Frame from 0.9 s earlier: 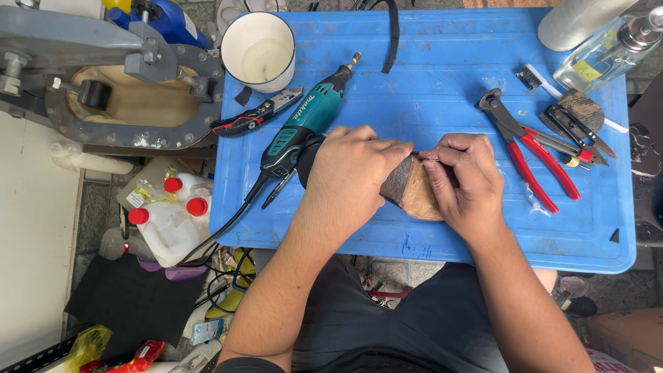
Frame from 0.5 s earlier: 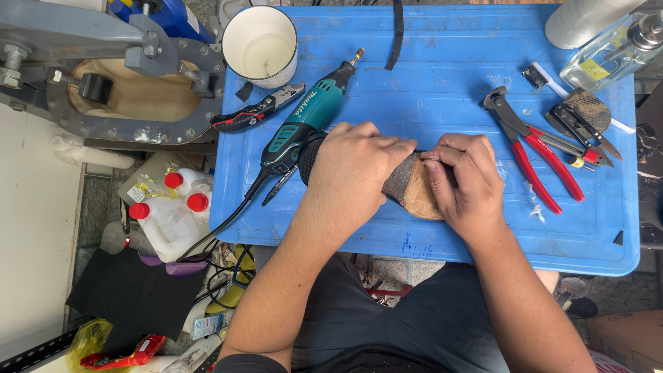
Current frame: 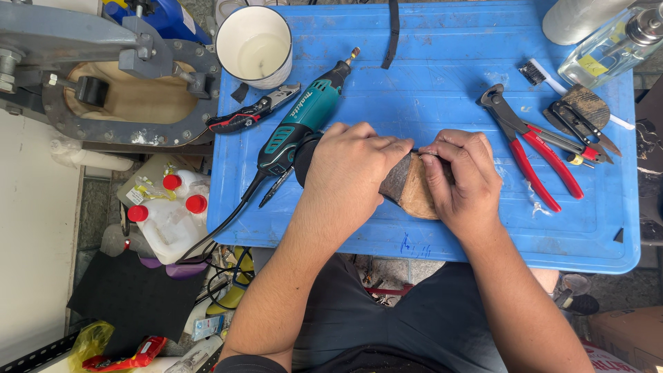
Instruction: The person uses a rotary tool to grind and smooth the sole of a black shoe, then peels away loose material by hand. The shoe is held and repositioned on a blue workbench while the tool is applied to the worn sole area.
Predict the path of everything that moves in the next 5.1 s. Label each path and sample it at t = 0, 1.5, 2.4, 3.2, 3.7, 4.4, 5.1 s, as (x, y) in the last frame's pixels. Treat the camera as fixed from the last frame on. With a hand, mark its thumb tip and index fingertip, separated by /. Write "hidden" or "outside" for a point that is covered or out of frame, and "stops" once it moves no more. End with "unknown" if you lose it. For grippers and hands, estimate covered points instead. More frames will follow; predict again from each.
black leather shoe with tan sole: (386, 176) (401, 154) (404, 150) (411, 153) (425, 173) (474, 251) (330, 267)
small trapezoid utility blade: (420, 153) (416, 191) (421, 177) (425, 178) (454, 147) hidden hidden
left hand: (386, 186)/(409, 141) (386, 179)/(417, 127) (387, 172)/(420, 121) (387, 173)/(421, 117) (398, 202)/(415, 132) (417, 269)/(430, 250) (220, 309)/(229, 308)
right hand: (425, 156)/(431, 150) (430, 194)/(425, 181) (437, 174)/(426, 165) (447, 169)/(450, 165) (487, 175)/(494, 157) (519, 285)/(545, 261) unknown

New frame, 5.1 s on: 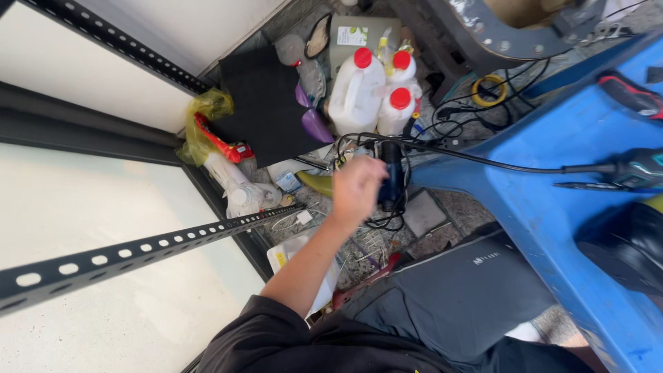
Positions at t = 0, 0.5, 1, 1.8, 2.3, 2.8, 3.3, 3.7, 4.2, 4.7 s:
left hand: (380, 168)/(381, 174) (272, 149)/(278, 151) (307, 152)/(318, 152) outside (508, 276)/(471, 246) outside outside outside outside outside

